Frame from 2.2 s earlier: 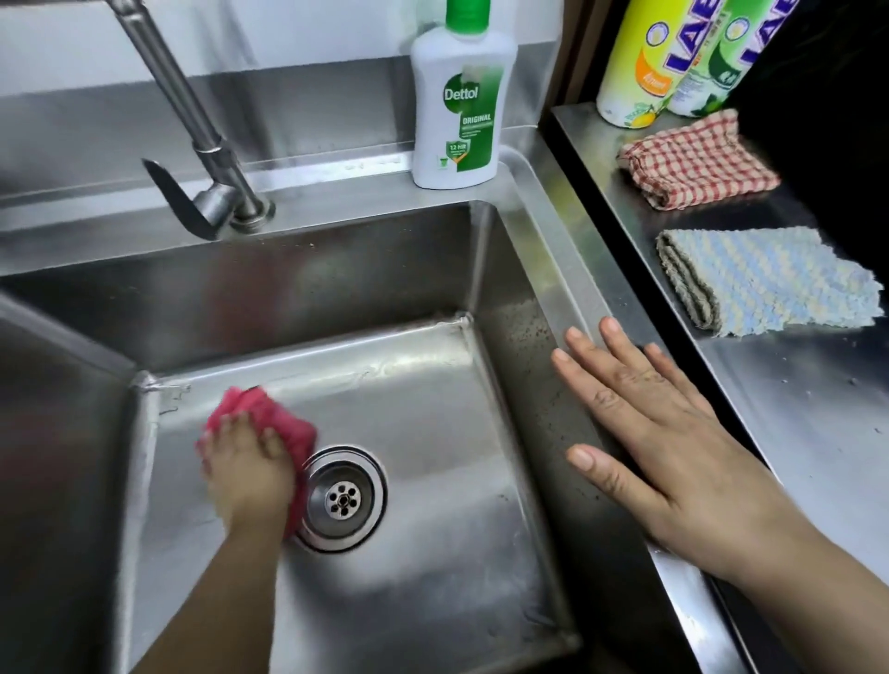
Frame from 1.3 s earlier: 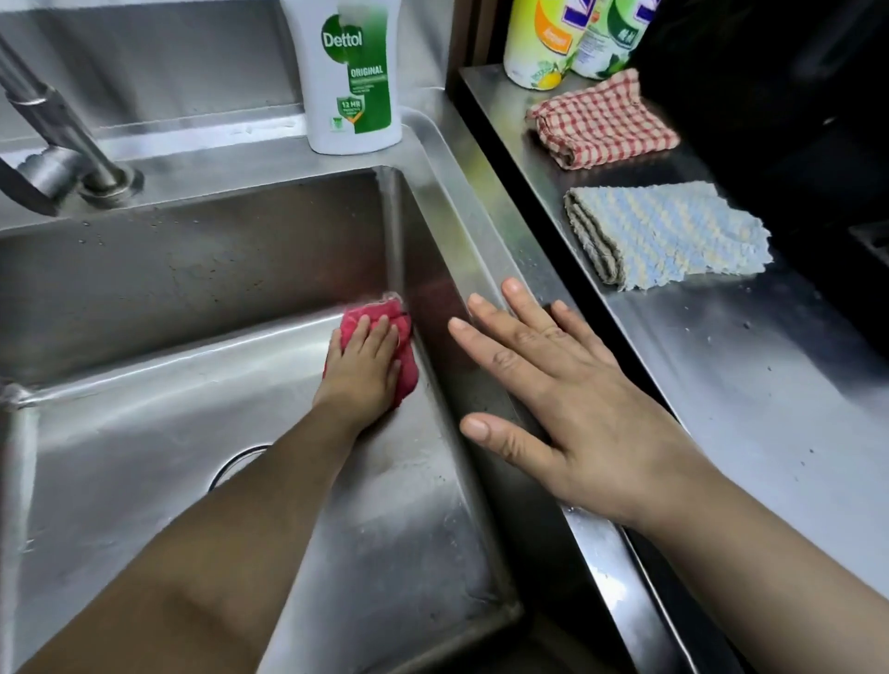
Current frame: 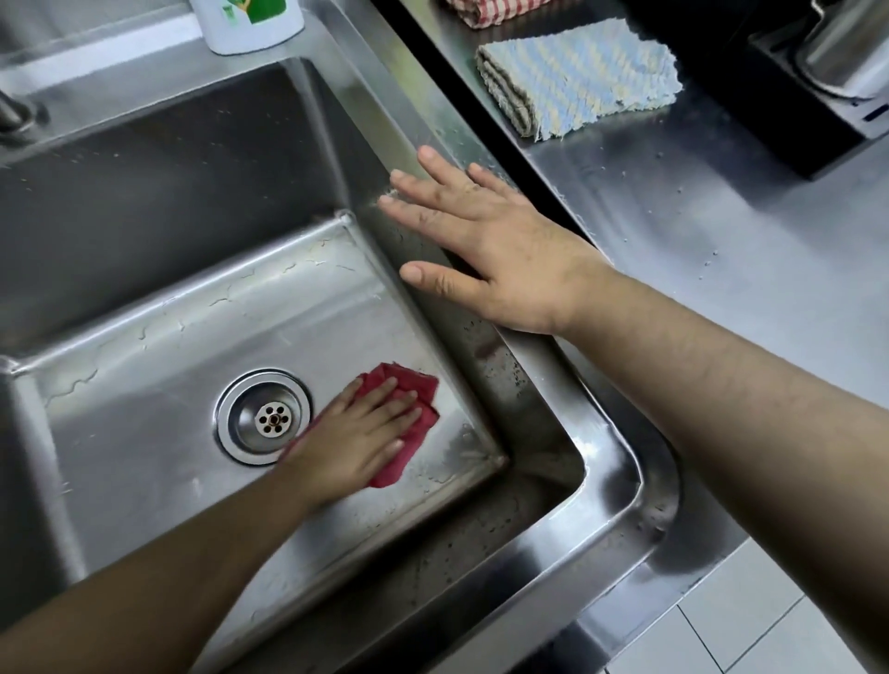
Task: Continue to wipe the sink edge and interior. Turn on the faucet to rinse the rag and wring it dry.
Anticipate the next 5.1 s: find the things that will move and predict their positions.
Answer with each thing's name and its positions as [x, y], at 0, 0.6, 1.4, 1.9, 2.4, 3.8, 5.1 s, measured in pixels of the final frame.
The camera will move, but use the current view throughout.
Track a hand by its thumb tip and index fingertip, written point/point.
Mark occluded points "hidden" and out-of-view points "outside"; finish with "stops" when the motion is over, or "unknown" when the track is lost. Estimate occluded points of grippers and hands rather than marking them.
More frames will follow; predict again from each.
red cleaning rag: [396, 414] [320, 481] [235, 405] [170, 422] [49, 452] [158, 427] [168, 426]
left hand: [398, 433]/[409, 405] [311, 522]/[342, 478] [192, 363]/[200, 348] unknown
right hand: [401, 262]/[384, 192] [406, 264]/[380, 198] [403, 275]/[374, 202] outside unknown

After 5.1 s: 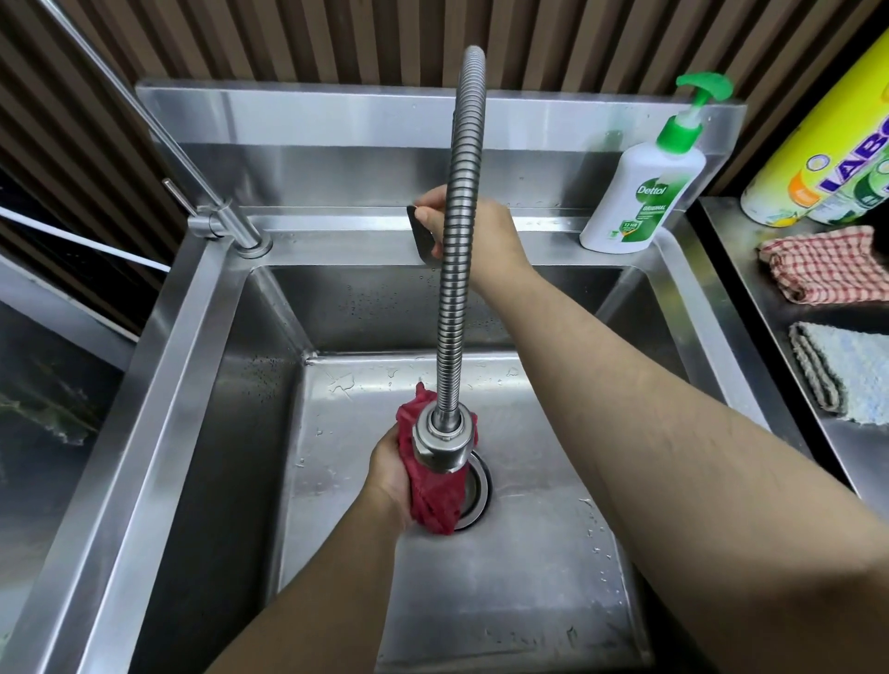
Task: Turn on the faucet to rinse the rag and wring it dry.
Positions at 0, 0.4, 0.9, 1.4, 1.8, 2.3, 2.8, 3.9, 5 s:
red cleaning rag: [435, 479] [433, 485] [437, 499] [434, 484] [432, 478] [427, 468] [407, 470] [460, 471] [440, 463]
left hand: [432, 406]/[461, 415] [417, 413]/[458, 416] [432, 416]/[447, 431] [429, 437]/[414, 415] [452, 438]/[439, 451] [438, 428]/[437, 429] [392, 432]/[412, 456] [436, 420]/[462, 446] [415, 411]/[439, 423]
right hand: [421, 210]/[415, 213] [454, 426]/[458, 417] [441, 448]/[443, 427] [430, 536]/[411, 495] [411, 493]/[426, 481] [433, 492]/[447, 446] [434, 441]/[422, 464] [491, 432]/[473, 458] [462, 237]/[452, 227]

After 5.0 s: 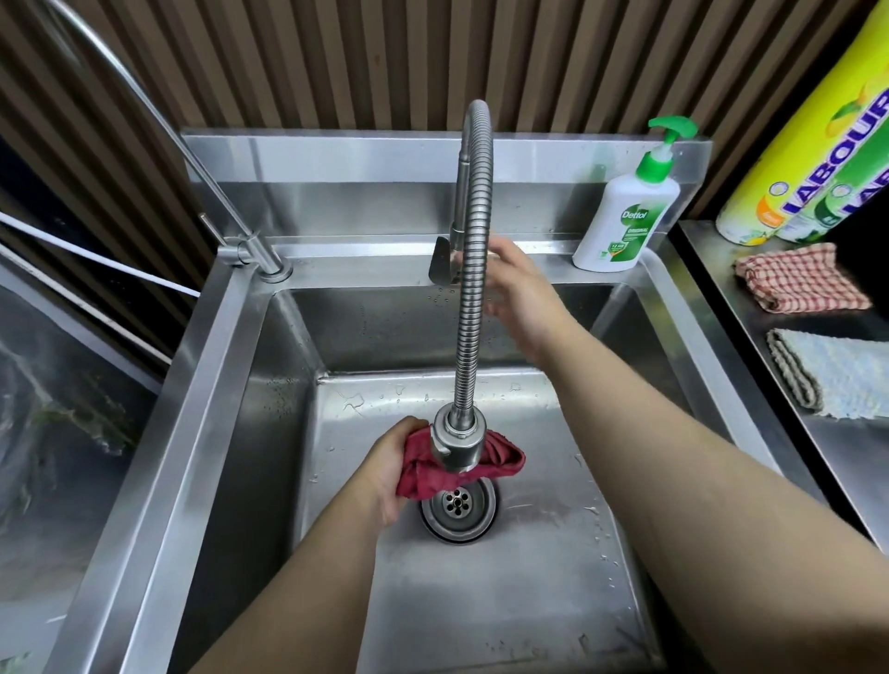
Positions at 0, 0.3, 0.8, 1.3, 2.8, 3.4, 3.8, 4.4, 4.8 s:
red cleaning rag: [451, 470] [440, 478] [439, 499] [444, 498] [457, 509] [484, 523] [465, 498] [465, 482] [474, 481]
left hand: [426, 421]/[449, 432] [428, 422]/[450, 441] [455, 451]/[466, 478] [446, 446]/[473, 467] [459, 538]/[456, 492] [466, 538]/[496, 461] [455, 501]/[463, 470] [457, 497]/[464, 480] [478, 513]/[487, 468]
right hand: [469, 258]/[459, 250] [459, 521]/[442, 468] [444, 528]/[448, 473] [442, 536]/[446, 479] [463, 544]/[452, 497] [469, 553]/[472, 554] [459, 526]/[457, 513] [459, 509]/[468, 471] [475, 518]/[484, 472]

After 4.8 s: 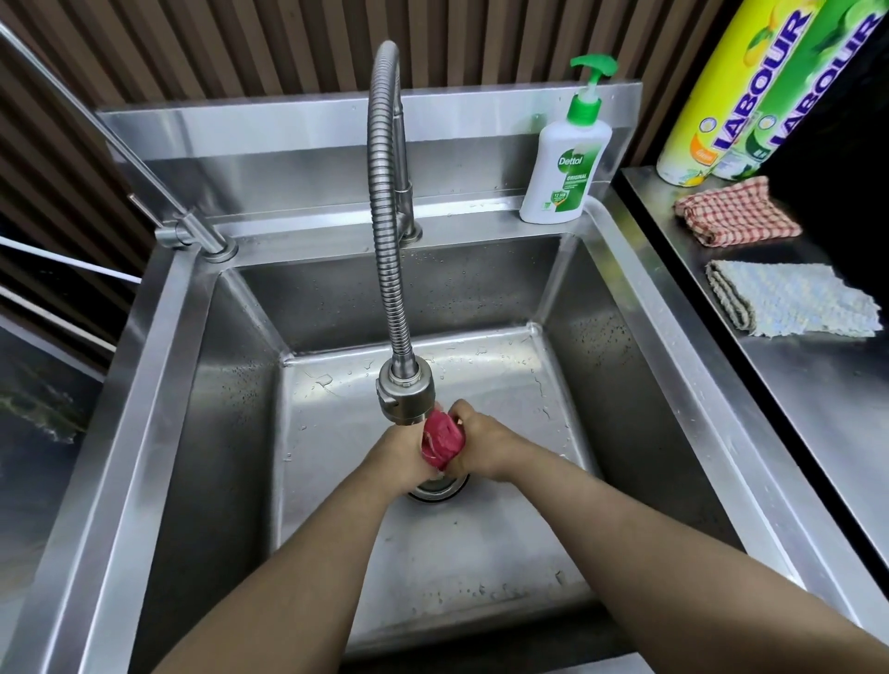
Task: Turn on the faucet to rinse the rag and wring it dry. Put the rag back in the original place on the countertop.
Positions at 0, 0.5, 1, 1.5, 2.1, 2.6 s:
red cleaning rag: [440, 438] [500, 447] [762, 432] outside outside [879, 427]
left hand: [446, 467]/[451, 424] [514, 483]/[488, 424] [789, 361]/[728, 374] outside outside [870, 386]/[847, 333]
right hand: [444, 473]/[450, 429] [523, 408]/[529, 435] [852, 328]/[867, 382] outside outside outside

